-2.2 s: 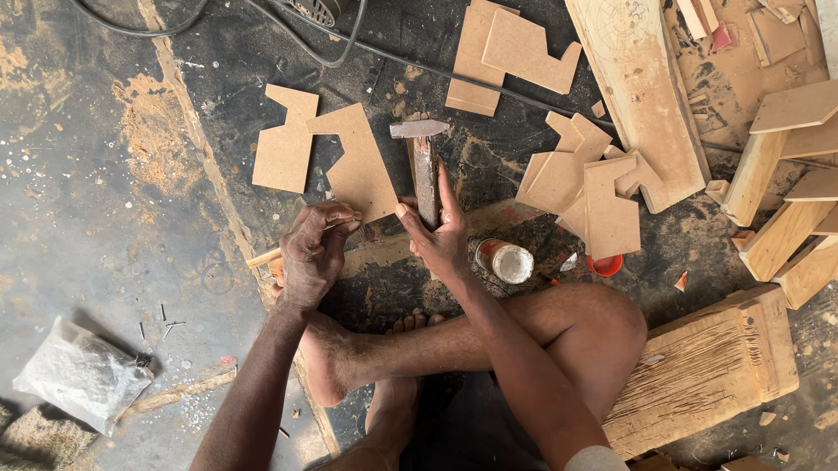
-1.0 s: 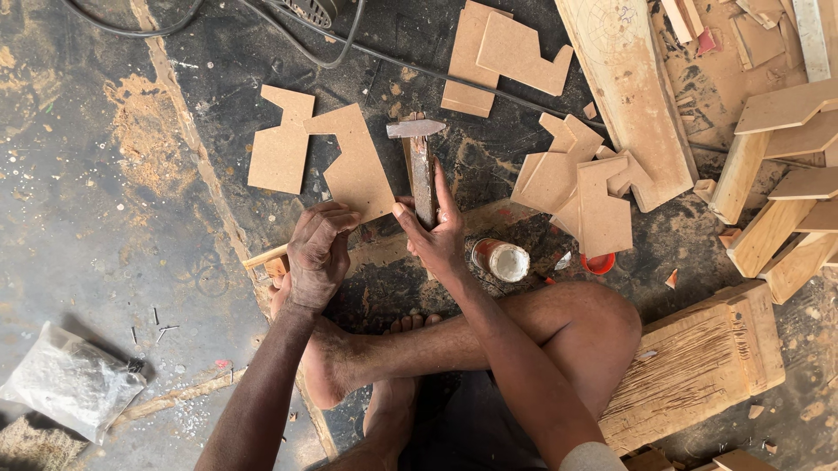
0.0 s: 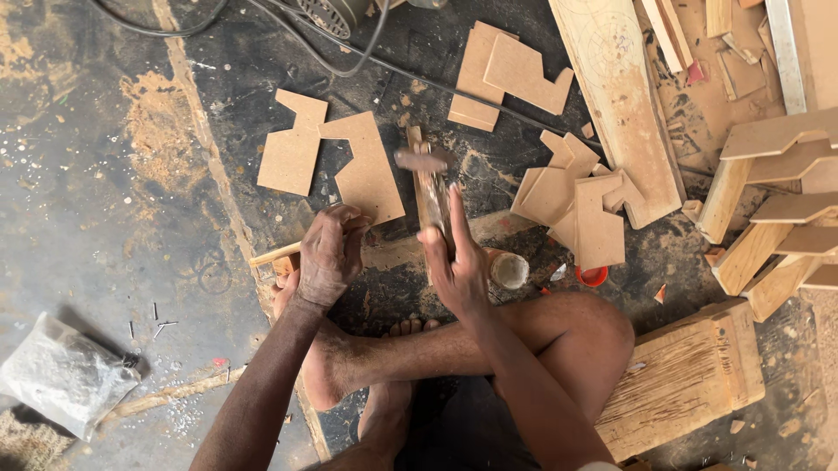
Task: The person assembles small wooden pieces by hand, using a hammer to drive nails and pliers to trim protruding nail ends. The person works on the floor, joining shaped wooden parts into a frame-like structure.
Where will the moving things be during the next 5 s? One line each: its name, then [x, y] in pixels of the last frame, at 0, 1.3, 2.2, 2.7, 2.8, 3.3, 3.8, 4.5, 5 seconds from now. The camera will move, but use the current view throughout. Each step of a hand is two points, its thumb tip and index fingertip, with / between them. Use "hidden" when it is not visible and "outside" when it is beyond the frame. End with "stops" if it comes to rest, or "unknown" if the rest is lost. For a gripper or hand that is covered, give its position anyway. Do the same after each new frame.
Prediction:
hammer with wooden handle: [432, 199] [422, 231] [419, 236] [425, 238] [423, 242] [438, 173] [431, 177] [426, 220] [451, 240]
wooden board assembly with notched side panel: [372, 181] [384, 172] [384, 172] [383, 170] [385, 172] [380, 175] [381, 177] [386, 171] [390, 173]
left hand: [360, 223]/[356, 213] [374, 223]/[365, 205] [380, 225]/[370, 203] [378, 223]/[370, 206] [375, 223]/[370, 204] [376, 230]/[360, 198] [377, 237]/[342, 157] [374, 230]/[353, 159] [378, 230]/[356, 156]
right hand: [431, 232]/[455, 190] [441, 270]/[446, 227] [442, 269]/[447, 224] [433, 270]/[438, 230] [434, 271]/[439, 231] [410, 209]/[458, 161] [405, 208]/[448, 163] [444, 252]/[454, 212] [449, 266]/[455, 230]

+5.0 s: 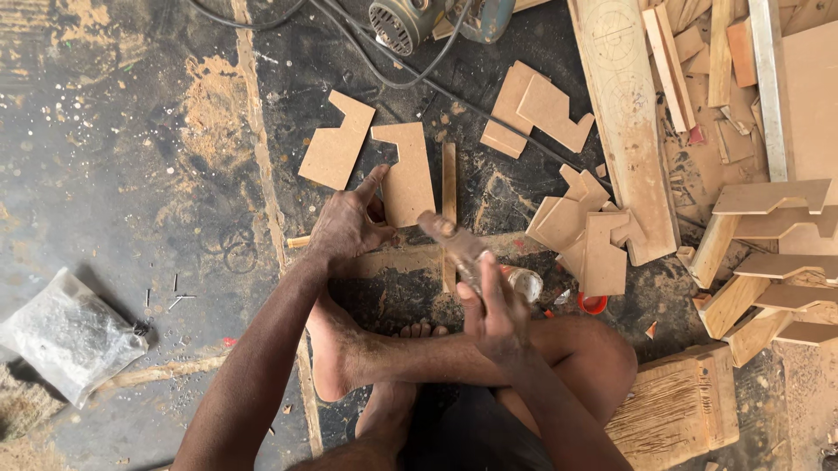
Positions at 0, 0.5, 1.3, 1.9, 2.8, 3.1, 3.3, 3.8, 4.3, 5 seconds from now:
hammer with wooden handle: [465, 255] [426, 240] [435, 239] [425, 241] [460, 252] [458, 249] [430, 236] [464, 245] [447, 245] [495, 225]
wooden board assembly with notched side panel: [410, 186] [410, 185] [410, 184] [409, 184] [406, 185] [406, 185] [408, 184] [392, 175] [386, 226] [351, 254]
left hand: [390, 238]/[380, 165] [388, 235]/[381, 164] [387, 235]/[379, 163] [385, 234]/[377, 164] [383, 234]/[375, 164] [384, 237]/[373, 165] [385, 236]/[375, 163] [376, 224]/[358, 150] [360, 224]/[346, 180] [339, 265]/[318, 232]
right hand: [458, 280]/[471, 245] [447, 273]/[452, 236] [447, 271]/[454, 235] [444, 270]/[455, 236] [448, 269]/[463, 238] [444, 269]/[460, 234] [436, 271]/[446, 235] [454, 274]/[475, 241] [434, 270]/[473, 227] [401, 269]/[381, 243]

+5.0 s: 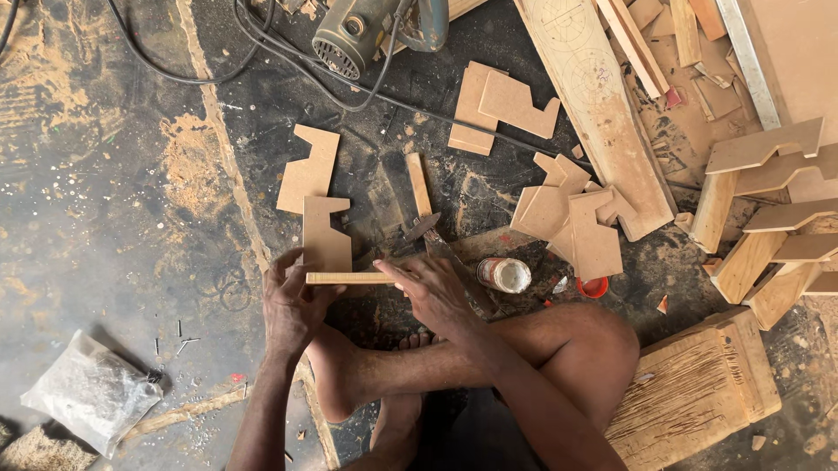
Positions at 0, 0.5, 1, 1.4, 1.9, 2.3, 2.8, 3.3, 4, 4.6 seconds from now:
wooden board assembly with notched side panel: [343, 275] [371, 266] [379, 264] [392, 259] stops
open glue jar with orange label: [504, 275] [504, 275] [504, 275] [504, 275] [533, 260] [451, 359] [430, 372] [429, 356] [387, 321] [268, 267]
left hand: [341, 287]/[316, 259] [358, 282]/[348, 270] [360, 283]/[353, 264] [337, 282]/[336, 249] [369, 296]/[338, 257] [449, 346]/[432, 279] [431, 339]/[426, 288] [418, 330]/[432, 293] [393, 320]/[380, 274] [308, 271]/[263, 244]
right hand: [404, 281]/[379, 259] [438, 255]/[407, 241] [441, 256]/[416, 234] [511, 265]/[562, 217] [514, 278]/[595, 220] [438, 362]/[514, 287] [431, 379]/[444, 335] [412, 372]/[442, 337] [448, 373]/[423, 312] [393, 316]/[400, 262]

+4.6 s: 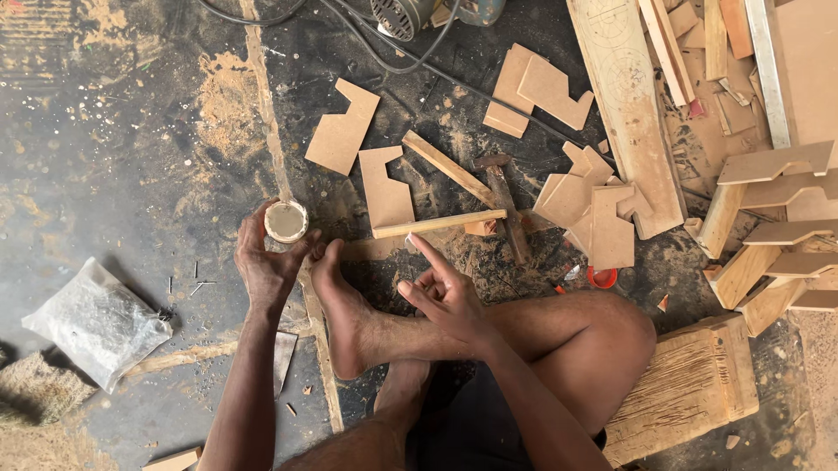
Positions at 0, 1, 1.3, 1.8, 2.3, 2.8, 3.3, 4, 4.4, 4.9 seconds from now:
wooden board assembly with notched side panel: [420, 226] [420, 226] [420, 226] [420, 226] [424, 225] [424, 225] [493, 216] stops
notched MDF panel: [342, 132] [342, 132] [342, 132] [342, 132] [342, 132] [342, 132] [342, 132] [355, 123] [413, 188] [387, 187]
left hand: [318, 236]/[276, 203] [294, 269]/[267, 256] [311, 278]/[286, 259] [379, 261]/[360, 230] [375, 250]/[373, 230] [375, 248]/[368, 233] [355, 224]/[343, 195] [329, 166]/[317, 145] [356, 229]/[370, 216] [366, 233]/[359, 212]
right hand: [402, 288]/[414, 237] [395, 285]/[416, 233] [372, 291]/[387, 238] [398, 292]/[419, 237] [403, 289]/[414, 233] [390, 289]/[417, 233] [429, 273]/[465, 224] [430, 266]/[463, 221] [415, 221]/[460, 171] [395, 211]/[422, 147]

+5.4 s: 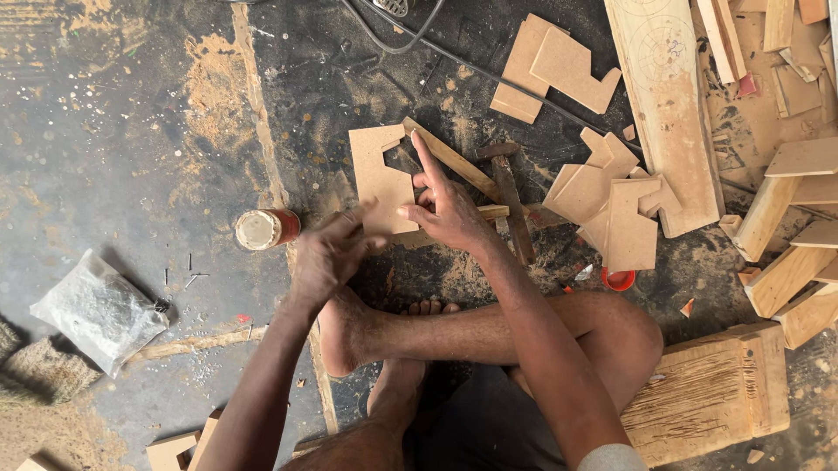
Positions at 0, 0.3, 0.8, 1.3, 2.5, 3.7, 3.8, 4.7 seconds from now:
notched MDF panel: [380, 183] [380, 182] [382, 180] [385, 178] [396, 174] [410, 167] [413, 166] [395, 175]
left hand: [378, 240]/[369, 199] [379, 243]/[382, 220] [372, 237]/[382, 219] [375, 235]/[383, 219] [385, 236]/[376, 221] [347, 249]/[344, 231] [280, 247]/[277, 235] [214, 276]/[200, 266]
right hand: [398, 209]/[422, 136] [399, 207]/[423, 135] [401, 206]/[426, 134] [404, 219]/[430, 134] [417, 213]/[442, 135] [432, 206]/[452, 128] [432, 204]/[452, 126] [415, 218]/[436, 139]

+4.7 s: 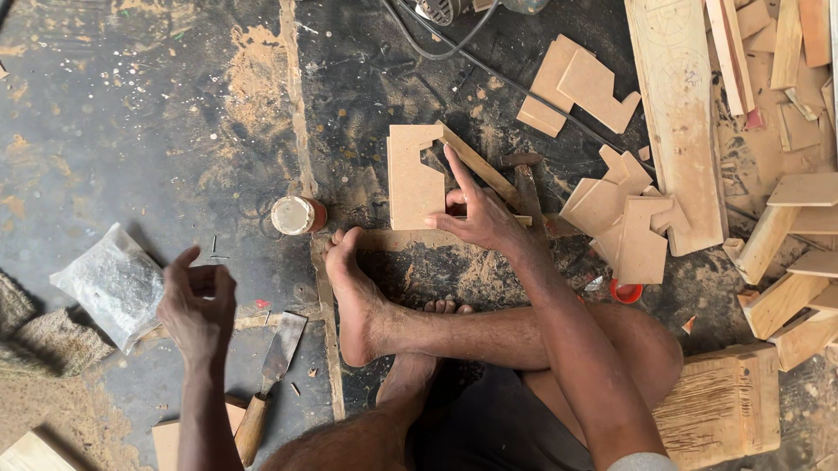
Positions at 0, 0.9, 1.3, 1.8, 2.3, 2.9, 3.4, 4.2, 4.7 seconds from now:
hammer with wooden handle: [529, 199] [529, 199] [529, 199] [529, 199] [529, 199] [529, 199] [524, 193] [549, 218] [463, 249]
notched MDF panel: [414, 178] [399, 182] [396, 181] [397, 180] [396, 180] [397, 179] [403, 179] [413, 176] [418, 174]
left hand: [225, 263]/[212, 252] [379, 232]/[377, 217] [373, 229]/[366, 218] [378, 230]/[383, 225] [375, 230]/[381, 223] [378, 238]/[393, 231] [384, 235]/[397, 229] [399, 232]/[402, 223] [407, 233]/[400, 212]
right hand: [429, 222]/[455, 147] [414, 228]/[440, 152] [409, 227]/[437, 151] [407, 228]/[436, 151] [408, 228]/[435, 152] [408, 227]/[436, 151] [525, 200]/[576, 175] [525, 252]/[555, 219] [474, 275]/[487, 229]

